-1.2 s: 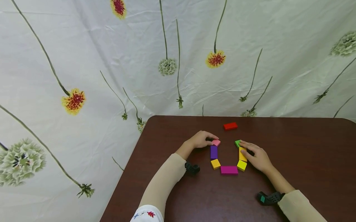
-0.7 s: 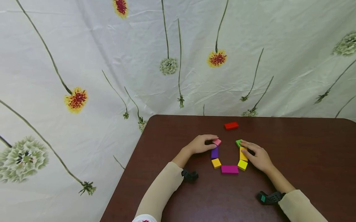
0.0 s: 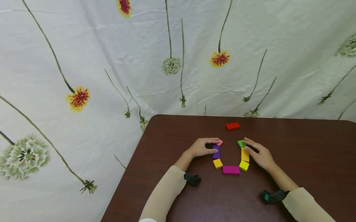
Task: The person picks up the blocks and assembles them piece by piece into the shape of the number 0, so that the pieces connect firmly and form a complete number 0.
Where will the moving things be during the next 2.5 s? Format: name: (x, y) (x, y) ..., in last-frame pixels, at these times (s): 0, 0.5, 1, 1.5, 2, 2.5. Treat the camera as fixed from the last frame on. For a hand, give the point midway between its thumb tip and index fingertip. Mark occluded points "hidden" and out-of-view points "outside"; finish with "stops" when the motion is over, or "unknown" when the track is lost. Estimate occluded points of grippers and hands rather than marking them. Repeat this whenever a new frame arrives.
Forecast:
red rectangular block: (233, 126) (233, 126) (231, 127) (232, 128) (233, 131) (229, 137)
right hand: (236, 143) (231, 128) (228, 126) (229, 129) (229, 132) (226, 137)

